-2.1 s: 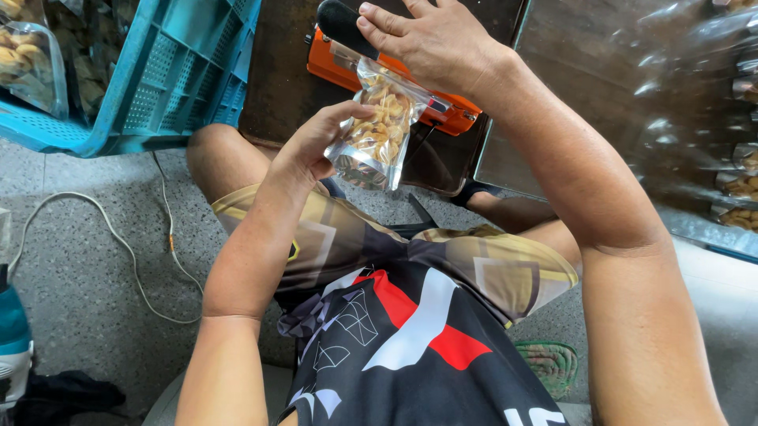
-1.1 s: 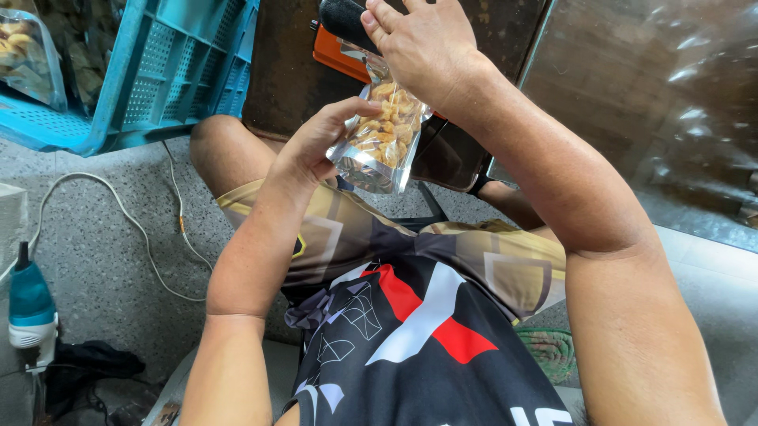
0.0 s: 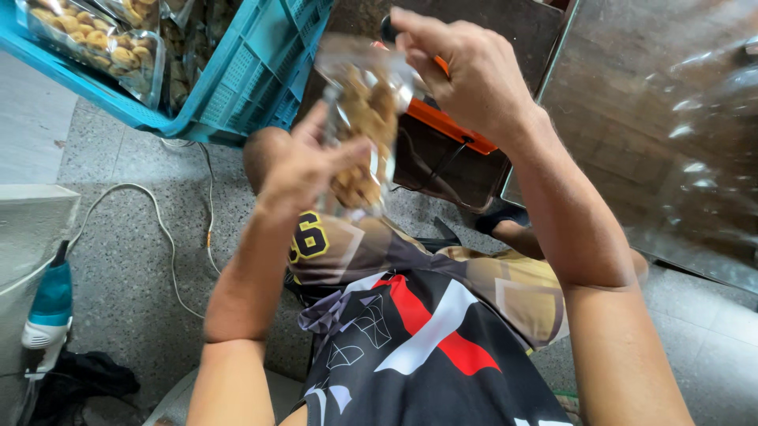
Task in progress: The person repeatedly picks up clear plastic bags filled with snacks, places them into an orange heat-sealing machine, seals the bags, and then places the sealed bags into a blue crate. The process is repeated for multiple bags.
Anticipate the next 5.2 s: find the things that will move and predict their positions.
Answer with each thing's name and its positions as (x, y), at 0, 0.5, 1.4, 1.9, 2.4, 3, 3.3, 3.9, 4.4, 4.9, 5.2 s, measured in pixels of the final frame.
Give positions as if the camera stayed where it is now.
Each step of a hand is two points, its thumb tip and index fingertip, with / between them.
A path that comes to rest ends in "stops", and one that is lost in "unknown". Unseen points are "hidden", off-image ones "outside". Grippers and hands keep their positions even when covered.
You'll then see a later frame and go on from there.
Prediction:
orange heat sealer with black-handled lever: (438, 109) (438, 109) (438, 109) (438, 109) (438, 109) (438, 109) (429, 105) (431, 96) (422, 92) stops
clear bag of snacks: (361, 128) outside hidden hidden hidden hidden hidden hidden hidden hidden hidden
clear bag of snacks: hidden hidden hidden hidden outside (427, 190) (412, 158) (424, 149) stops
left hand: (358, 135)/(354, 97) outside (710, 117)/(709, 93) outside (722, 199)/outside (406, 199)/(421, 164) (403, 146)/(418, 142) (418, 138)/(428, 136) (417, 135)/(435, 127) (423, 128)/(437, 128) (424, 135)/(435, 134)
right hand: (411, 64)/(402, 24) (456, 58)/outside (722, 141)/(756, 105) unknown

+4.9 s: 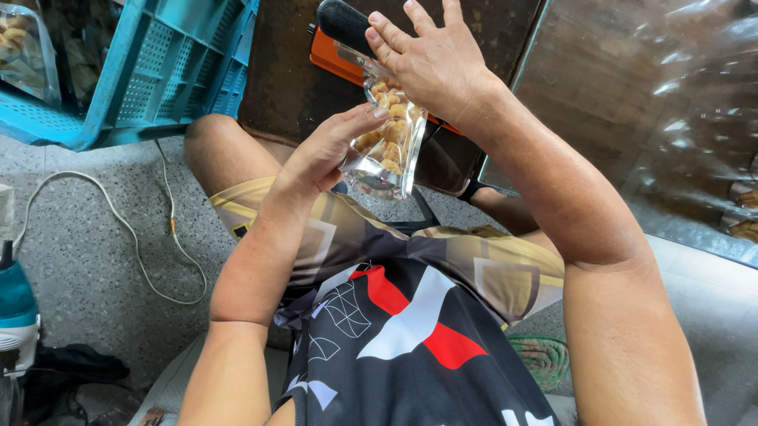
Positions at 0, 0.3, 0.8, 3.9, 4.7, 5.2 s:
orange heat sealer with black-handled lever: (381, 65) (382, 67) (391, 71) (398, 63) (398, 63) (390, 64)
clear bag of snacks: hidden hidden hidden hidden (367, 152) (377, 122)
left hand: (382, 112)/(400, 108) (385, 119)/(399, 115) (373, 136)/(387, 123) (701, 244)/outside (357, 143)/(376, 145) (367, 100)/(393, 108)
right hand: (394, 79)/(369, 31) (397, 73)/(369, 32) (409, 71)/(374, 23) unknown

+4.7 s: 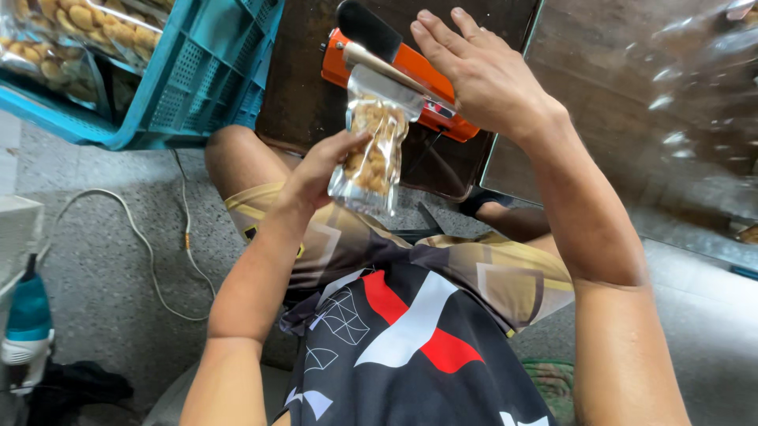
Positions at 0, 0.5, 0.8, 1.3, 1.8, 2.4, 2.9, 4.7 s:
orange heat sealer with black-handled lever: (400, 76) (397, 67) (393, 62) (379, 61) (384, 59) (396, 81) stops
clear bag of snacks: (374, 142) (384, 115) (385, 114) (377, 121) (378, 120) (360, 137) (195, 80) hidden
left hand: (365, 132)/(383, 137) (374, 94)/(398, 103) (377, 93)/(400, 101) (371, 94)/(397, 103) (371, 96)/(397, 107) (358, 129)/(375, 127) (175, 82)/(142, 65) outside
right hand: (462, 80)/(419, 22) (435, 59)/(383, 24) (409, 64)/(379, 25) (409, 59)/(375, 24) (411, 63)/(375, 24) (441, 55)/(396, 16) (316, 135)/(299, 46) unknown

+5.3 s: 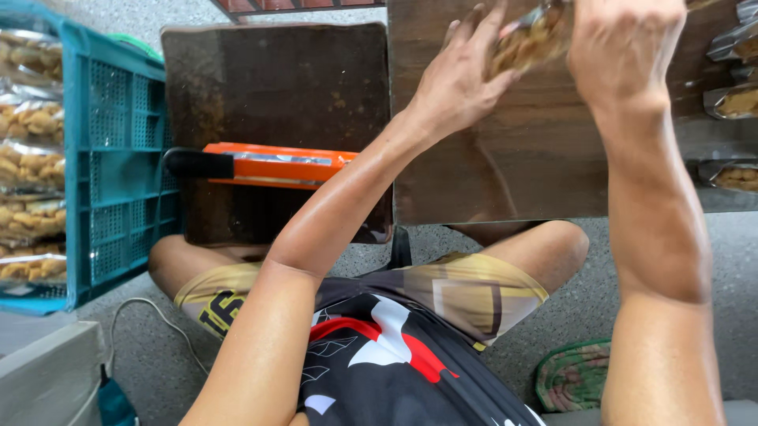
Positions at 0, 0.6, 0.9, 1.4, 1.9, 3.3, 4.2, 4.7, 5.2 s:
orange heat sealer with black-handled lever: (272, 166) (272, 166) (258, 151) (271, 141) (266, 140) (271, 144) (265, 150) stops
clear bag of snacks: (531, 38) (278, 247) (248, 215) (250, 206) (244, 207) (231, 229) hidden hidden hidden
left hand: (520, 70)/outside (263, 265)/(275, 221) (234, 215)/(256, 200) (231, 199)/(260, 194) (227, 198)/(255, 190) (208, 230)/(234, 216) unknown
right hand: (590, 7)/(578, 10) (258, 161)/(209, 140) (257, 143)/(190, 136) (250, 147)/(202, 138) (244, 151)/(203, 134) (253, 139)/(194, 133) unknown

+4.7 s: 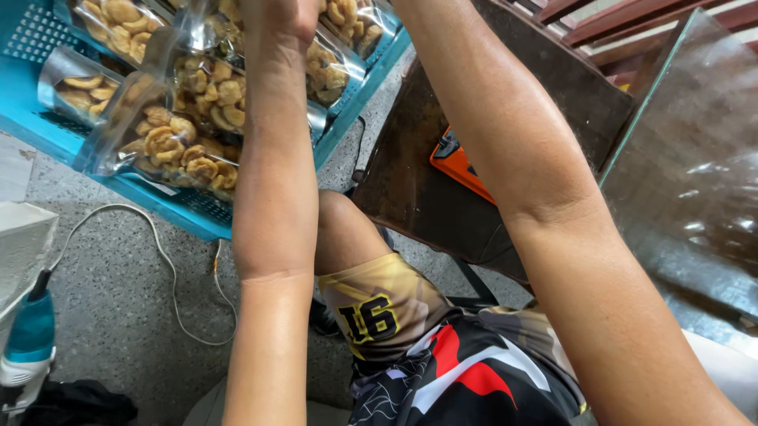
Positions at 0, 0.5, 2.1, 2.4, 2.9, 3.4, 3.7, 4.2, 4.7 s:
orange heat sealer with black-handled lever: (471, 168) (471, 168) (471, 168) (471, 168) (488, 177) (485, 171) (483, 169) (485, 172) (496, 183)
clear bag of snacks: hidden hidden outside (581, 342) (492, 256) stops

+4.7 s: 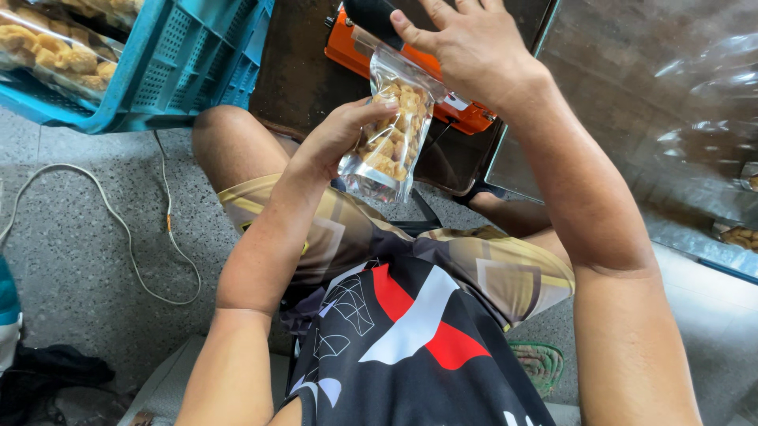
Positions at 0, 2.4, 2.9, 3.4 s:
orange heat sealer with black-handled lever: (405, 62) (498, 72) stops
left hand: (392, 104)/(407, 106) (731, 20)/(704, 54) outside/(752, 81) outside

